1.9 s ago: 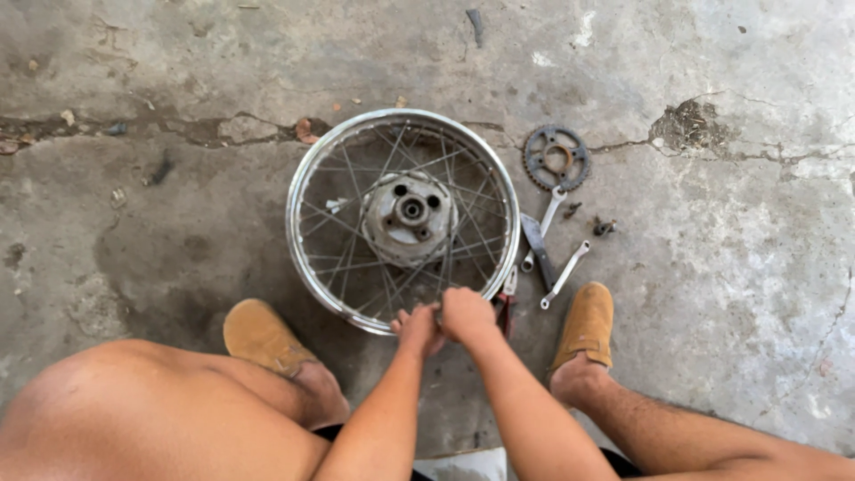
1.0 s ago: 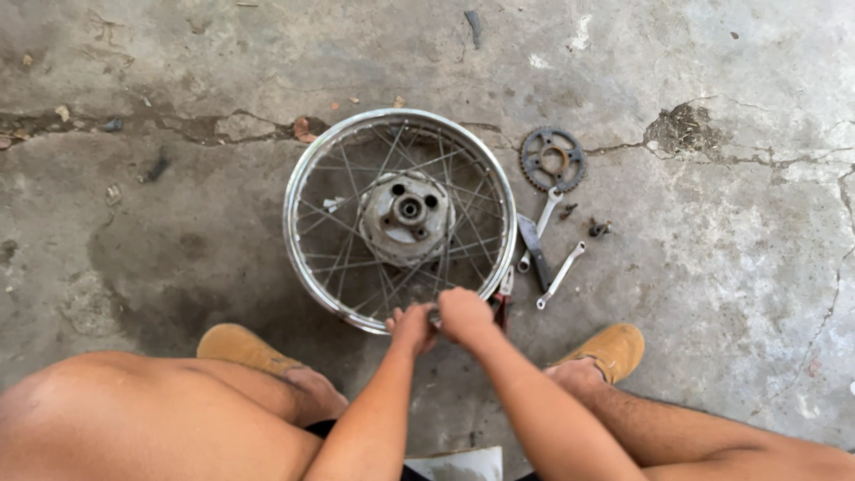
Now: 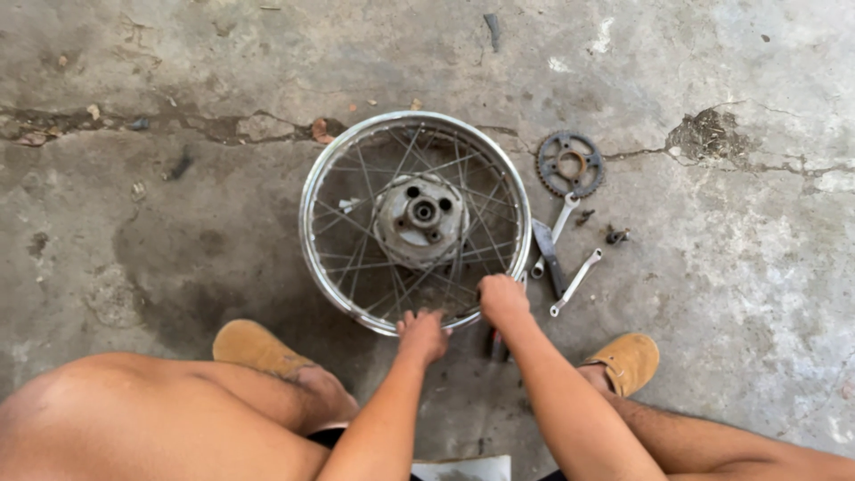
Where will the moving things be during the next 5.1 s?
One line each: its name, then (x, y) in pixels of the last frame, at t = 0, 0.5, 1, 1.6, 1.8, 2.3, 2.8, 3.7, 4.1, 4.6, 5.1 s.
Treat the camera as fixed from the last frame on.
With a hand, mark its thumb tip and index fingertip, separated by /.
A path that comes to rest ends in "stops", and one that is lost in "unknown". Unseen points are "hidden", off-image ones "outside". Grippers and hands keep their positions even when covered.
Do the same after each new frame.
small dark metal wrench: (474, 305) (472, 309) (469, 313) (450, 315) (443, 315) (472, 285) (472, 300) (436, 319) (485, 298) (442, 313) (487, 298)
left hand: (445, 334)/(440, 316) (442, 339)/(443, 320) (444, 335)/(441, 315) (436, 332)/(440, 318) (444, 338)/(442, 324) (448, 334)/(435, 314) (446, 343)/(437, 317) (427, 332)/(427, 312) (451, 333)/(445, 309) (432, 330)/(435, 313) (454, 336)/(447, 309)
right hand: (489, 294)/(486, 297) (453, 317)/(454, 324) (489, 301)/(480, 308) (443, 328)/(442, 336) (442, 325)/(449, 326) (460, 283)/(462, 292) (466, 295)/(473, 290) (435, 320)/(438, 308) (499, 282)/(486, 294) (436, 315)/(440, 308) (499, 278)/(491, 290)

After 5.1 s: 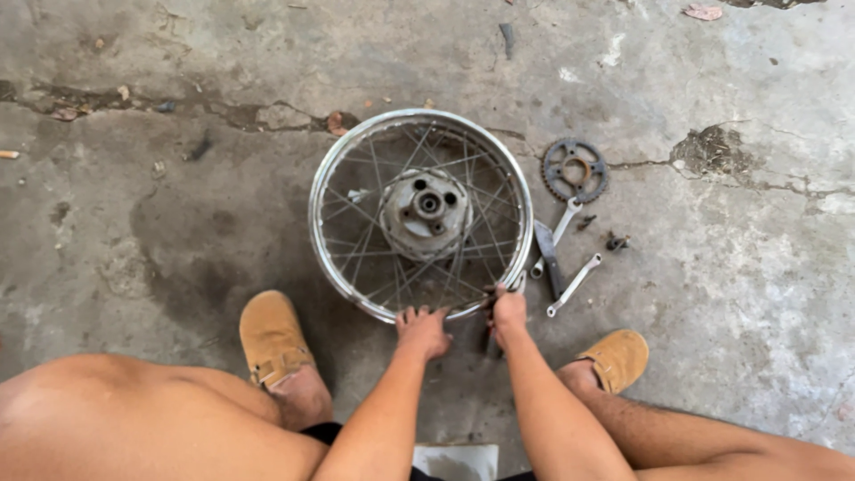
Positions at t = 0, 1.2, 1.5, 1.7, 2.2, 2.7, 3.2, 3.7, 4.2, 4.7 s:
small dark metal wrench: (485, 303) (484, 303) (481, 304) (474, 304) (484, 290) (475, 301) (439, 320) (475, 309) (442, 315) (471, 313)
left hand: (449, 337)/(445, 311) (450, 341)/(444, 311) (449, 340)/(444, 311) (448, 341)/(443, 313) (446, 341)/(442, 311) (452, 346)/(443, 314) (429, 356)/(430, 328) (438, 353)/(438, 319) (428, 334)/(437, 319) (435, 339)/(445, 313)
right hand: (498, 285)/(490, 296) (495, 289)/(484, 296) (495, 289)/(482, 295) (487, 284)/(488, 304) (490, 276)/(485, 299) (481, 286)/(480, 305) (433, 321)/(441, 322) (492, 292)/(477, 301) (434, 317)/(445, 318) (475, 303)/(478, 309)

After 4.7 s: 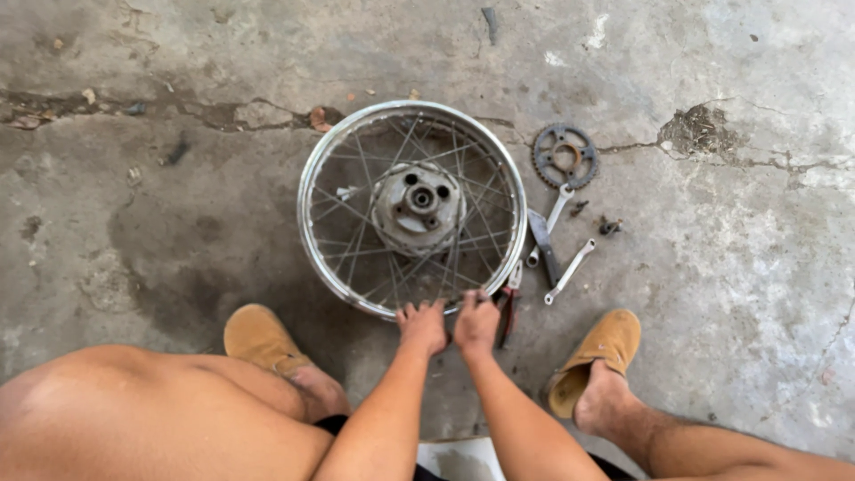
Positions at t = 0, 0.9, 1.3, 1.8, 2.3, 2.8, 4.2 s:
small dark metal wrench: (468, 301) (485, 296) (483, 296) (486, 286) (492, 293) (481, 289) (491, 294)
left hand: (432, 328)/(441, 302) (455, 330)/(448, 304) stops
right hand: (471, 291)/(473, 297) (503, 287)/(489, 296) (498, 285)/(484, 292) (495, 271)/(490, 290) (504, 279)/(490, 285) (487, 273)/(485, 298) (509, 281)/(496, 291)

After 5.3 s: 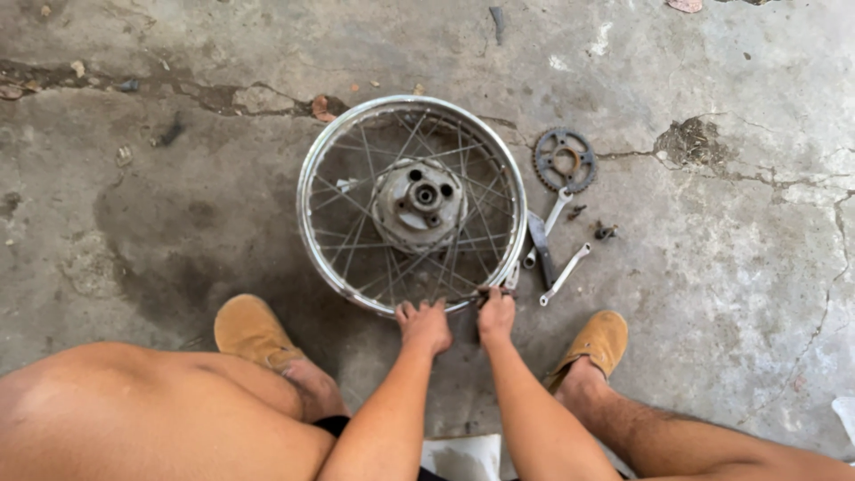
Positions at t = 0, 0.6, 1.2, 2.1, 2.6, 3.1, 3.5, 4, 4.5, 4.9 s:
small dark metal wrench: (480, 297) (447, 291) (481, 291) (436, 291) (484, 288) (476, 291) (440, 296) (479, 293) (446, 292) (479, 292)
right hand: (491, 281)/(483, 296) (445, 291)/(457, 308) (492, 280)/(485, 294) (430, 293)/(435, 297) (493, 275)/(486, 293) (485, 274)/(480, 289) (433, 299)/(444, 302) (488, 281)/(486, 298) (439, 293)/(447, 301) (488, 279)/(481, 291)

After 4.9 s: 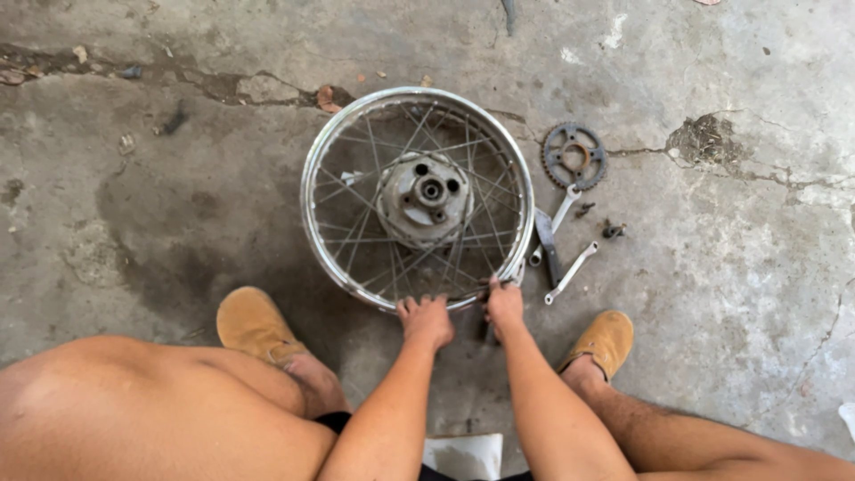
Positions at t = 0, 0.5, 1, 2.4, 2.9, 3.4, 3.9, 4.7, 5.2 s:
small dark metal wrench: (485, 290) (449, 288) (483, 289) (487, 283) (478, 289) (462, 286) (490, 288) stops
right hand: (495, 278)/(486, 290) (442, 286)/(446, 291) (489, 276)/(483, 288) (481, 277)/(484, 286) (474, 283)/(481, 297) (450, 283)/(457, 287) (491, 280)/(492, 289) (486, 285)/(486, 296) (480, 286)/(483, 297)

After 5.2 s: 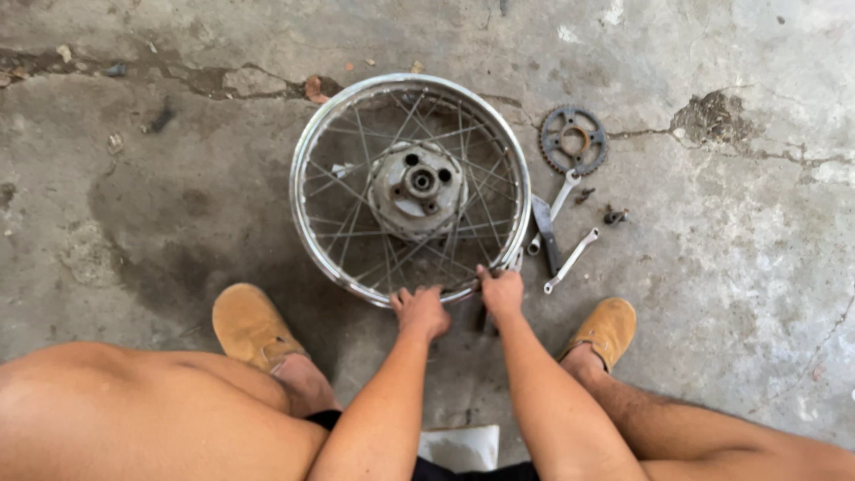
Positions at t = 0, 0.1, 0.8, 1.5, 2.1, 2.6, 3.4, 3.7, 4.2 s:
small dark metal wrench: (486, 275) (487, 275) (468, 274) (423, 287) (489, 267) (490, 268) (435, 281) (486, 271) (448, 274)
left hand: (437, 312)/(439, 292) (436, 310)/(439, 291) (429, 311)/(435, 294) (426, 327)/(418, 296) (437, 324)/(430, 292) (436, 330)/(428, 293) (436, 318)/(432, 293) (447, 322)/(436, 290) (446, 324)/(435, 291)
right hand: (482, 269)/(485, 280) (482, 270)/(484, 281) (461, 264)/(466, 276) (420, 296)/(430, 291) (480, 262)/(485, 274) (485, 261)/(488, 271) (430, 282)/(435, 282) (482, 263)/(487, 277) (435, 267)/(444, 272)

